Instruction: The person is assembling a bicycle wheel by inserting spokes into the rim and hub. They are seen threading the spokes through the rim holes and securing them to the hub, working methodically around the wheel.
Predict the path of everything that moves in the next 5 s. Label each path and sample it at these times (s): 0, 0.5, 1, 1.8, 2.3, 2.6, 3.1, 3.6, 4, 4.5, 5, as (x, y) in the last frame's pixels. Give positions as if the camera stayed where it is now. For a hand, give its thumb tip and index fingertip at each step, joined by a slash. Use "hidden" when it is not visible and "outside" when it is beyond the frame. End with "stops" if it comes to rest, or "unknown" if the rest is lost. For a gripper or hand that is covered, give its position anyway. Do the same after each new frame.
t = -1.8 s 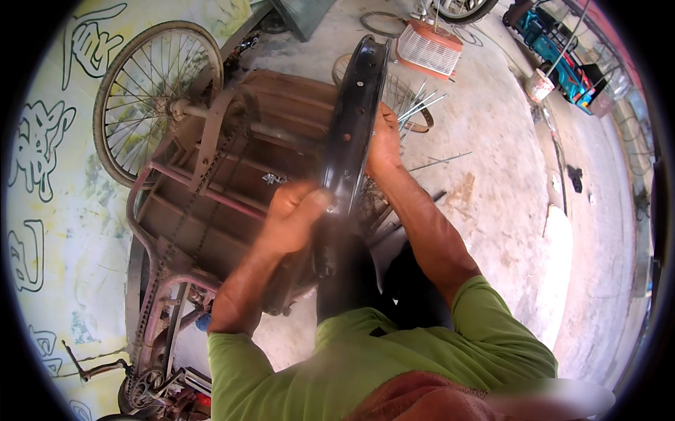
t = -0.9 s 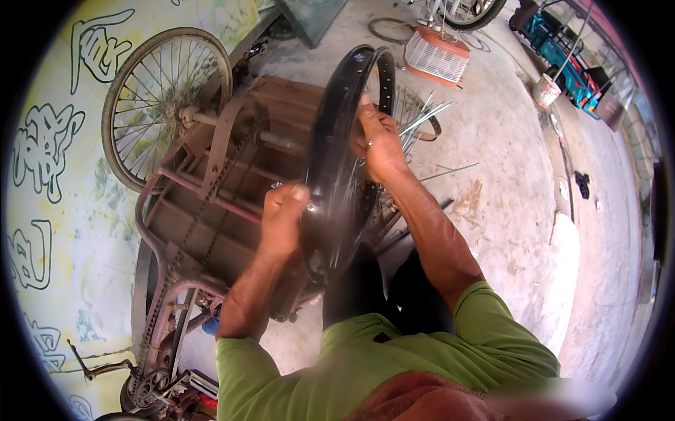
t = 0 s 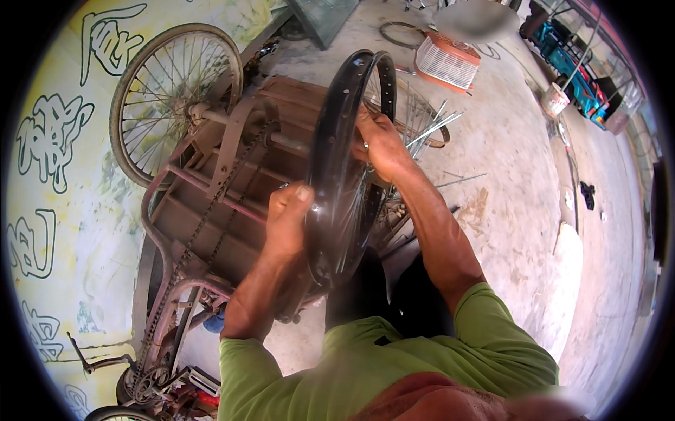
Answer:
small silver spoke nipple: hidden hidden hidden hidden hidden hidden hidden hidden (269, 145) (345, 128) (345, 126)
left hand: (302, 188)/(323, 201) (292, 184)/(315, 195) (294, 180)/(315, 194) (319, 192)/(332, 209) (318, 189)/(333, 200) (297, 184)/(321, 193) (295, 172)/(300, 160) (282, 161)/(287, 148) (261, 148)/(265, 134) (335, 129)/(347, 116) (335, 123)/(346, 113)
right hand: (355, 102)/(341, 128) (345, 100)/(333, 124) (343, 105)/(330, 126) (367, 107)/(345, 133) (360, 103)/(341, 126) (356, 108)/(339, 125) (343, 131)/(334, 152) (340, 131)/(335, 155) (335, 135)/(328, 149) (345, 135)/(331, 148) (345, 133)/(334, 151)

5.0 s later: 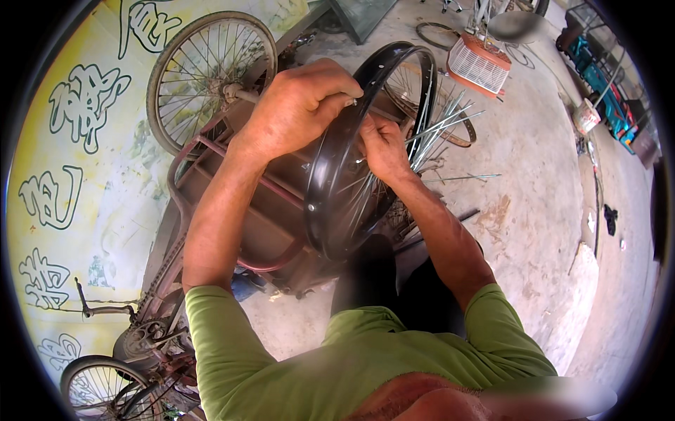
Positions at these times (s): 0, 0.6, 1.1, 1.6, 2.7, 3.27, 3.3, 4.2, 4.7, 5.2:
left hand: (345, 99)/(355, 90) (344, 101)/(355, 94) (343, 98)/(352, 92) (343, 102)/(349, 93) (341, 100)/(351, 91) (341, 100)/(353, 87) (340, 100)/(352, 87) (337, 101)/(350, 87) (337, 99)/(349, 86) (294, 96)/(301, 89)

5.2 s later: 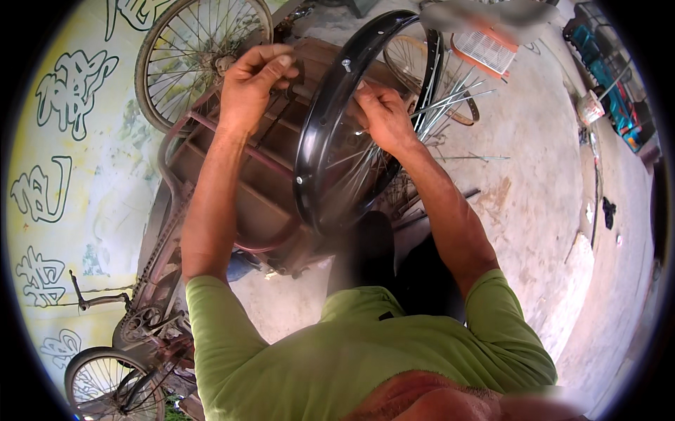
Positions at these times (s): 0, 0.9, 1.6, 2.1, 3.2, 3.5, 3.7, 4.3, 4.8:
black wheel rim with hub and spokes: (366, 124) (370, 117) (369, 116) (363, 121) (365, 117) (367, 115) (353, 117) (337, 117) (347, 118)
small silver spoke nipple: (346, 64) (331, 70) (330, 68) (349, 58) (340, 63) (337, 58) (328, 59) (319, 56) (333, 51)
left hand: (289, 64)/(297, 56) (326, 148)/(325, 142) (300, 107)/(302, 107) (287, 115)/(287, 99) (299, 119)/(298, 108) (293, 116)/(291, 104) (289, 114)/(288, 102) (289, 113)/(287, 103) (302, 115)/(296, 103)
right hand: (356, 82)/(344, 101) (345, 83)/(339, 109) (345, 81)/(340, 111) (359, 75)/(345, 95) (352, 104)/(366, 82) (348, 108)/(345, 94) (334, 122)/(332, 118) (321, 115)/(314, 107) (327, 112)/(321, 104)

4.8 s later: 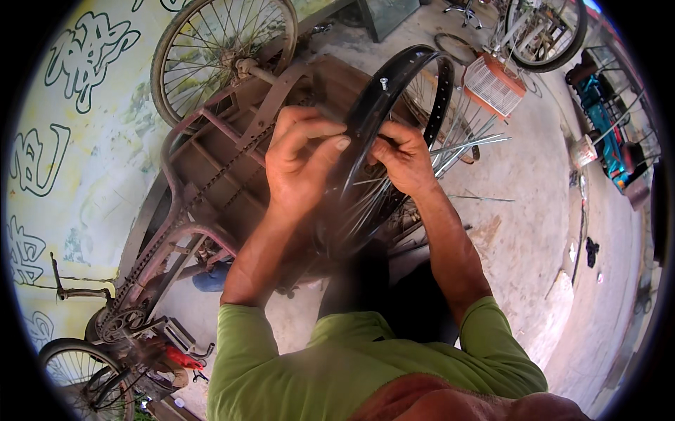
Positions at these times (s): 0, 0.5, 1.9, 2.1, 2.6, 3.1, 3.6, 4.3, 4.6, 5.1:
black wheel rim with hub and spokes: (385, 153) (385, 154) (386, 153) (388, 153) (391, 147) (391, 148) (392, 147) (398, 149) (396, 147) (394, 144)
small silver spoke nipple: (384, 83) (381, 84) (375, 85) (369, 86) (363, 84) (359, 87) (356, 88) (367, 89) stops
small silver spoke nipple: (347, 135) (351, 136) hidden hidden hidden hidden (333, 144) (337, 140) (337, 142) hidden
left hand: (344, 141)/(341, 129) (342, 145)/(344, 132) (342, 141)/(343, 133) (339, 141)/(340, 135) (331, 139)/(334, 131) (334, 140)/(331, 127) (329, 146)/(334, 134) stops
right hand: (363, 141)/(357, 132) (360, 143)/(354, 137) (358, 144)/(352, 137) (354, 144)/(350, 136) (347, 143)/(341, 135) stops

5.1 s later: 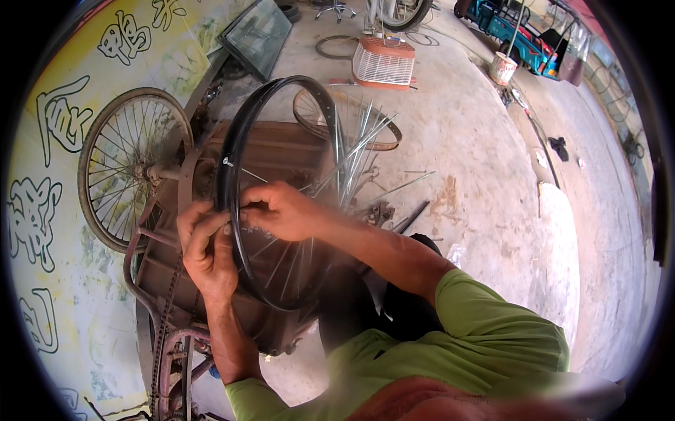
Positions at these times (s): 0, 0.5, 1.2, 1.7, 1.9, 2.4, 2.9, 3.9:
black wheel rim with hub and spokes: (280, 193) (278, 194) (279, 194) (283, 195) (286, 193) (268, 219) (278, 207) (289, 204)
small silver spoke nipple: (227, 161) (227, 163) (228, 162) (231, 161) (238, 152) (243, 158) (242, 157) (254, 149)
small silver spoke nipple: hidden hidden hidden (234, 222) (232, 212) (244, 221) (240, 220) (248, 212)
left hand: (229, 226)/(227, 215) (229, 226)/(226, 215) (229, 227)/(226, 217) (231, 227)/(230, 217) (231, 224)/(226, 210) (240, 228)/(242, 214) (241, 225)/(238, 211) (246, 219)/(244, 204)
right hand: (241, 218)/(237, 212) (241, 218)/(238, 212) (243, 218)/(240, 213) (245, 216)/(242, 214) (249, 211)/(247, 208) (258, 212)/(250, 204) (254, 212)/(248, 209) (264, 209)/(258, 203)

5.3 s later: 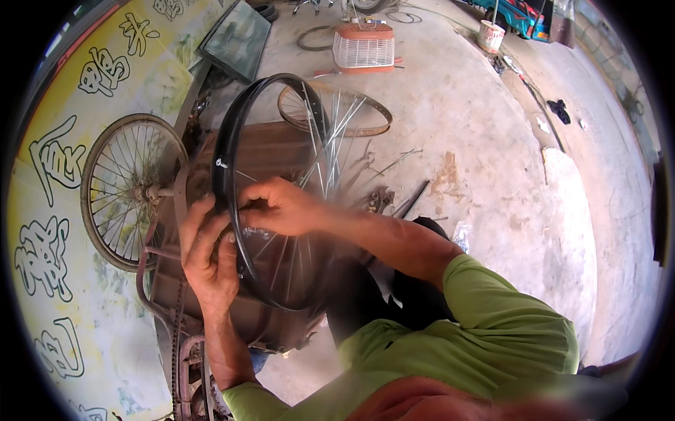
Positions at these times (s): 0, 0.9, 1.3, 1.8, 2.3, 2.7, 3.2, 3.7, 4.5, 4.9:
black wheel rim with hub and spokes: (274, 192) (274, 193) (270, 193) (266, 192) (263, 196) (256, 203) (262, 201) (263, 208) stops
small silver spoke nipple: (220, 163) (217, 169) (216, 167) (213, 172) (210, 176) (204, 168) (204, 167) (206, 170) (210, 177) (210, 175)
left hand: (229, 230)/(227, 216) (227, 233)/(226, 221) (225, 231)/(224, 220) (222, 236)/(223, 225) (218, 238)/(219, 225) (213, 226)/(206, 204) (212, 229)/(209, 208) (217, 229)/(209, 204) stops
right hand: (240, 223)/(237, 215) (241, 228)/(236, 218) (239, 227)/(234, 217) (239, 228)/(232, 219) (238, 230)/(231, 221) (295, 167)/(291, 163) (325, 166)/(340, 145) (318, 164)/(317, 161) (329, 129)/(331, 123) (333, 132)/(341, 127)

